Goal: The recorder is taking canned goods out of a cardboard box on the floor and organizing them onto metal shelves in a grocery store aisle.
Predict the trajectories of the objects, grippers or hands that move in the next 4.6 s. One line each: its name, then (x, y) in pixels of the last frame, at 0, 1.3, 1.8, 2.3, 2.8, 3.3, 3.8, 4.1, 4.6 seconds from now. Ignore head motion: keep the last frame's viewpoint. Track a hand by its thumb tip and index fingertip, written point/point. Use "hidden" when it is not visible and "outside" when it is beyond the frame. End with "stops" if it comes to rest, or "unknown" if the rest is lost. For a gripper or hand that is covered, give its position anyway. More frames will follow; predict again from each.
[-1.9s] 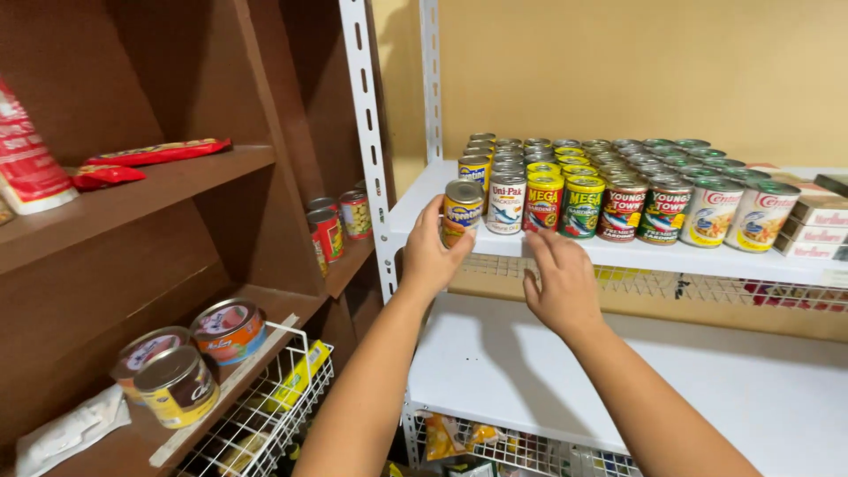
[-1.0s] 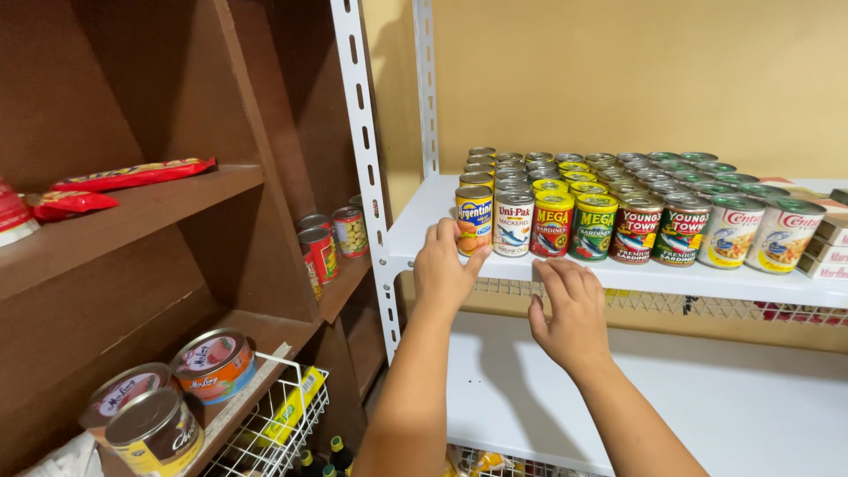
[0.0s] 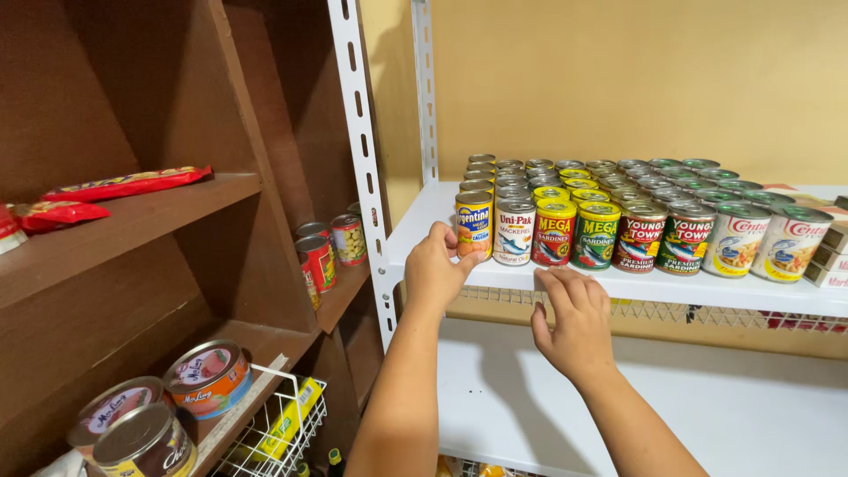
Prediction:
left hand: (484, 254)/(453, 245) (415, 178)/(442, 186) (446, 181)/(475, 204) (441, 182)/(473, 199) (481, 223)/(462, 199) outside outside outside outside
right hand: (539, 304)/(542, 269) (534, 311)/(542, 271) (536, 306)/(542, 268) (538, 309)/(542, 270) (584, 346)/(583, 297) outside outside unknown

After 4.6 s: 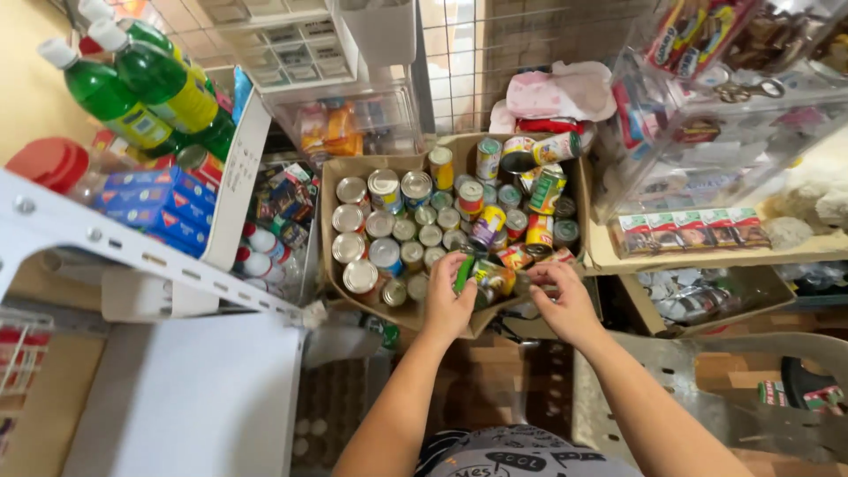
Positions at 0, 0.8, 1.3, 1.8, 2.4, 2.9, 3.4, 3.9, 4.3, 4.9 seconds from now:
yellow Argentina sausage can: (441, 167) (441, 175) (441, 180) (448, 210) (449, 276) (440, 395) outside outside outside hidden
left hand: (474, 280)/(462, 254) (450, 177)/(445, 137) (444, 188)/(441, 163) (447, 233)/(421, 211) (421, 296)/(418, 284) (447, 443)/(414, 424) outside outside outside unknown
right hand: (532, 289)/(529, 273) (489, 274)/(487, 263) (491, 277)/(489, 266) (483, 242)/(484, 218) (481, 286)/(470, 252) (467, 380)/(457, 358) outside outside outside unknown

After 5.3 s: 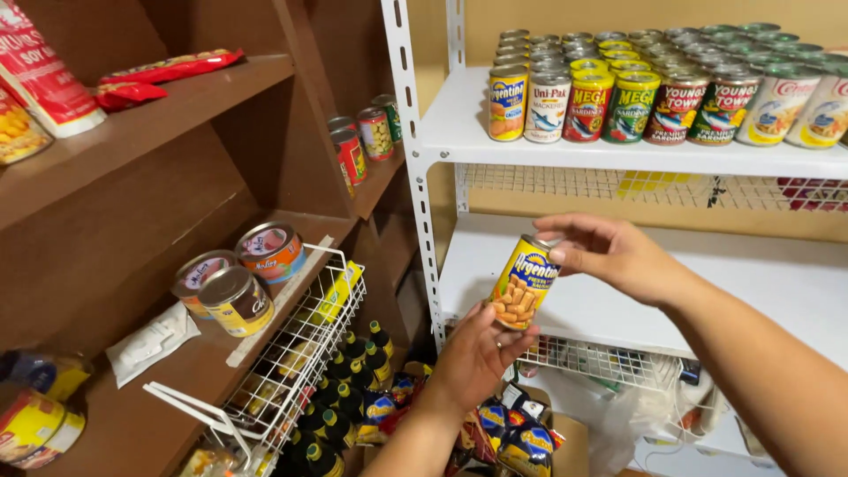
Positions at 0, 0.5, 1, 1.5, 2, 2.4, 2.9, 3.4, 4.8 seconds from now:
yellow Argentina sausage can: (523, 284) (498, 207) (482, 26) (472, 14) (478, 45) (479, 55) stops
left hand: (487, 306)/(511, 297) (464, 229)/(486, 218) (458, 69)/(454, 52) (434, 17)/(442, 25) (449, 30)/(470, 50) stops
right hand: (559, 253)/(538, 227) (518, 178)/(495, 150) (496, 14)/outside (476, 27)/(466, 1) (479, 46)/(465, 19) (477, 53)/(468, 36) (480, 53)/(473, 36) (482, 10)/(495, 14) (477, 51)/(473, 37)

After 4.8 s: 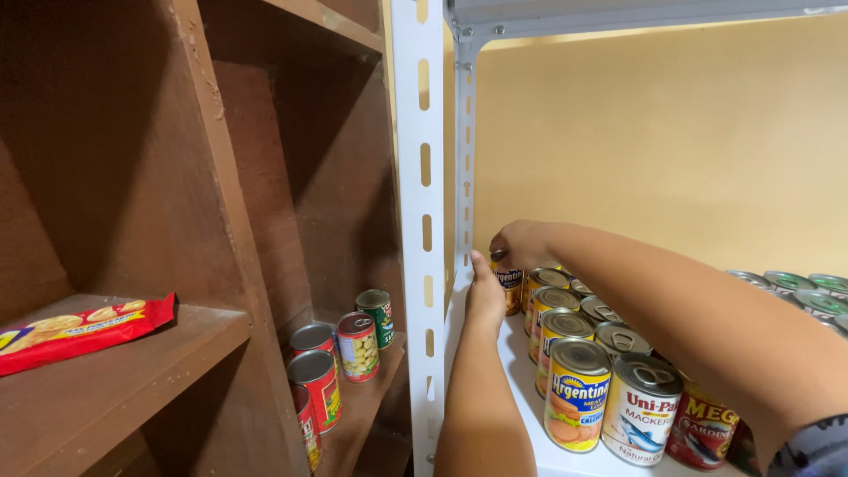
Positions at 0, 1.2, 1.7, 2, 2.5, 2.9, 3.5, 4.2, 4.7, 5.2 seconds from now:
left hand: (475, 251)/(489, 268) (590, 255)/(608, 212) outside unknown
right hand: (502, 271)/(494, 253) (739, 314)/(701, 266) outside unknown

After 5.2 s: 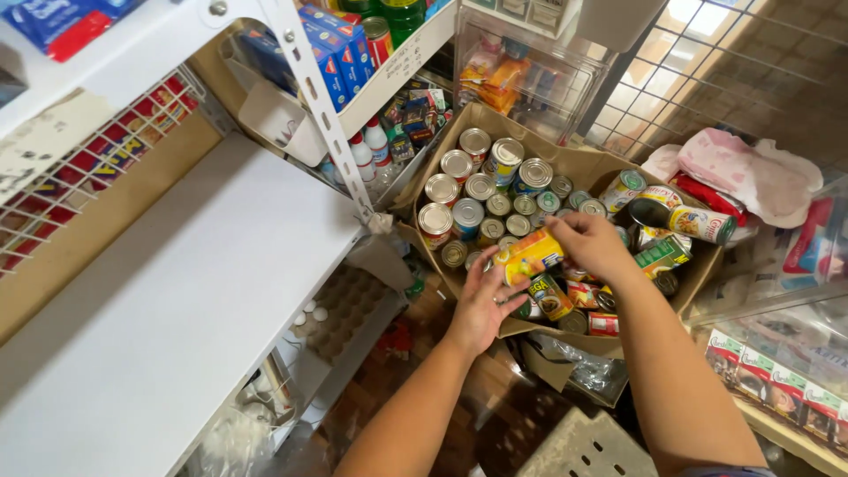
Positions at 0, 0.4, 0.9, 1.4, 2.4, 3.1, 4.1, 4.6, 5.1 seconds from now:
yellow Argentina meat loaf can: (530, 256) (489, 287) (395, 356) outside outside hidden hidden hidden hidden
left hand: (498, 270)/(495, 252) (454, 289)/(487, 298) (356, 361)/(407, 360) outside outside unknown
right hand: (548, 220)/(548, 238) (503, 254)/(491, 248) (422, 344)/(395, 312) outside outside unknown

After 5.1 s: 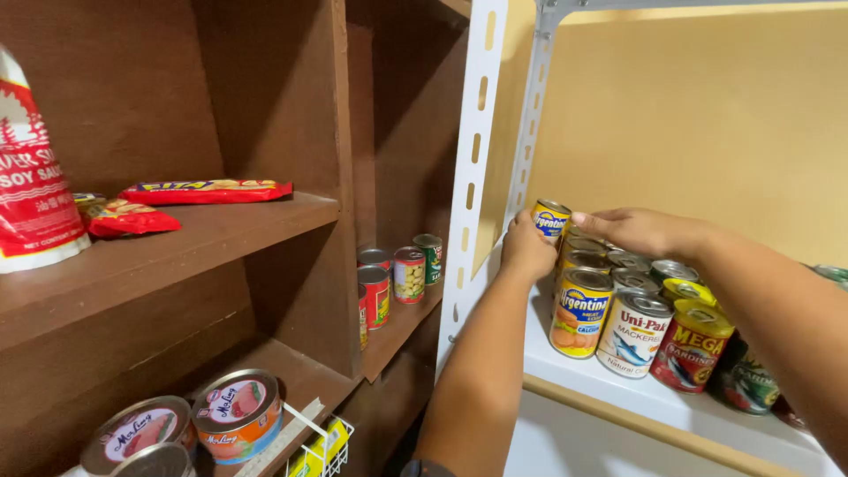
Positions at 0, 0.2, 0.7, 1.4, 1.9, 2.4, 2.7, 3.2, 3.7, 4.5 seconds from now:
yellow Argentina meat loaf can: (549, 225) (548, 232) (544, 244) (547, 246) (547, 249) (546, 249) (546, 249) hidden hidden hidden
left hand: (547, 240)/(528, 217) (547, 251)/(528, 227) (540, 259)/(527, 236) (541, 263)/(535, 241) (551, 271)/(528, 252) (535, 253)/(515, 229) (538, 232)/(535, 206) (639, 288)/(654, 250) outside unknown
right hand: (577, 218)/(575, 227) (574, 225)/(576, 239) (574, 222)/(584, 237) (573, 225)/(586, 244) (573, 225)/(589, 245) (592, 221)/(596, 230) (629, 225)/(628, 232) outside/(801, 284) outside unknown

